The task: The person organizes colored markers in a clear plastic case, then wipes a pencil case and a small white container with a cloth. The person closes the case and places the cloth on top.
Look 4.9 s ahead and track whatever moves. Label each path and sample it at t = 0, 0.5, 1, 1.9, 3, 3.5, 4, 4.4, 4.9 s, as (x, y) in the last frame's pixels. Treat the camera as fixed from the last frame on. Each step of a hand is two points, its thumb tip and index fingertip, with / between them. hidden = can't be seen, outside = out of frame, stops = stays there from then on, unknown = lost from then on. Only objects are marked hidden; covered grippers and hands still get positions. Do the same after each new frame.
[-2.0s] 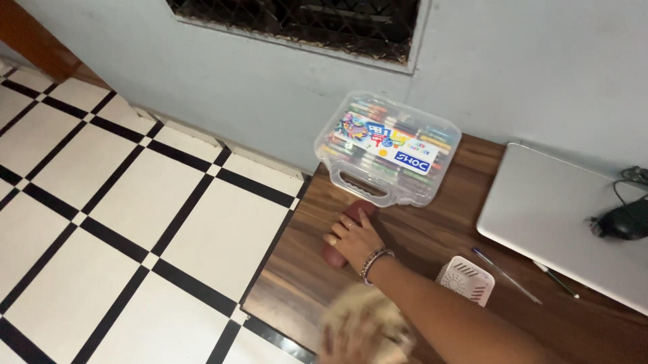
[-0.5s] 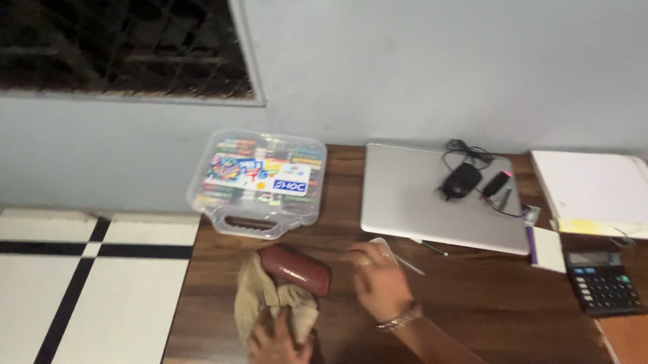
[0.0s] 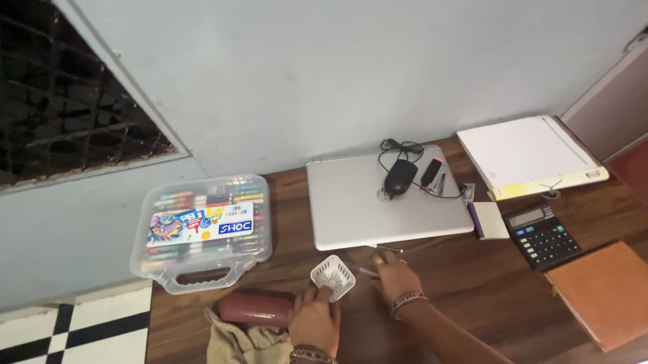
small white plastic basket: (332, 277) (344, 282) (343, 287) (337, 285) (336, 288) (336, 288) (333, 286) (336, 285) (335, 291)
clear pen with blue cap: (367, 271) (361, 270) (326, 273) (319, 284) stops
green pen with white cap: (386, 249) (386, 249) (386, 249) (386, 249) (379, 266) (343, 267) (322, 285) (339, 296) (339, 296)
left hand: (339, 305)/(329, 286) (357, 290)/(343, 271) (311, 273)/(307, 266) (315, 280)/(308, 274) (289, 279)/(287, 276) (321, 274)/(313, 259) (308, 282)/(301, 274) (315, 289)/(307, 284) (323, 262)/(322, 255)
right hand: (376, 280)/(375, 265) (382, 286)/(382, 280) (366, 279)/(366, 270) (347, 301)/(344, 269) (385, 260)/(383, 254) (347, 272)/(348, 263) (334, 305)/(338, 263) (340, 314)/(343, 263) (360, 288)/(368, 251)

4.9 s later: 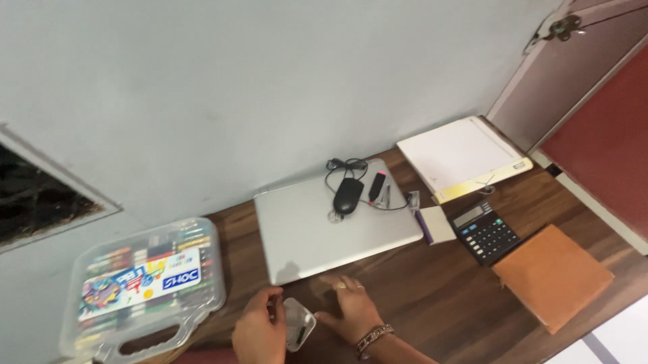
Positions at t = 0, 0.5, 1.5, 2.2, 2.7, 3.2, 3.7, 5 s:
beige cloth: outside outside outside outside outside outside (359, 235) (350, 241)
black and pink highlighter: (377, 186) (377, 186) (386, 183) (381, 217) (314, 268) (294, 284) hidden (348, 219)
small silver stapler: (385, 196) (385, 196) (400, 193) stops
left hand: (278, 298)/(278, 290) (364, 271)/(359, 257) (389, 197)/(379, 185) (261, 313)/(253, 299) outside outside (348, 245)/(317, 248) (352, 229)/(348, 217)
right hand: (319, 317)/(324, 277) (408, 251)/(414, 229) (410, 192)/(404, 178) (381, 224)/(381, 215) (311, 272)/(309, 268) (296, 278)/(283, 278) (347, 254)/(328, 239) (375, 234)/(380, 220)

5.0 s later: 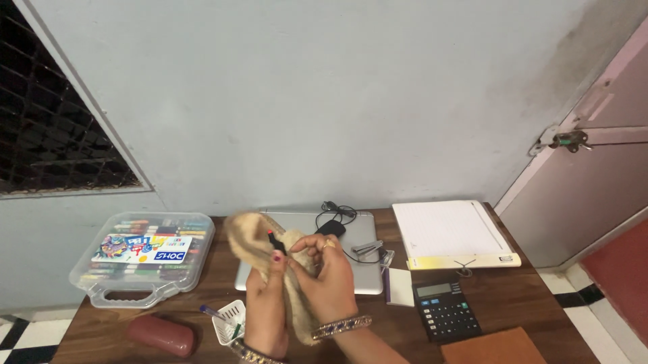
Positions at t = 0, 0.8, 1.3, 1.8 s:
beige cloth: (265, 258) (299, 272) (291, 311) (285, 300)
black and pink highlighter: (277, 244) (310, 234) (296, 261) (305, 264)
left hand: (274, 251)/(284, 244) (302, 266)/(295, 244) (236, 266)/(264, 254) (274, 281)/(260, 269)
right hand: (289, 260)/(297, 250) (309, 242)/(313, 241) (305, 244)/(309, 250) (294, 259)/(292, 263)

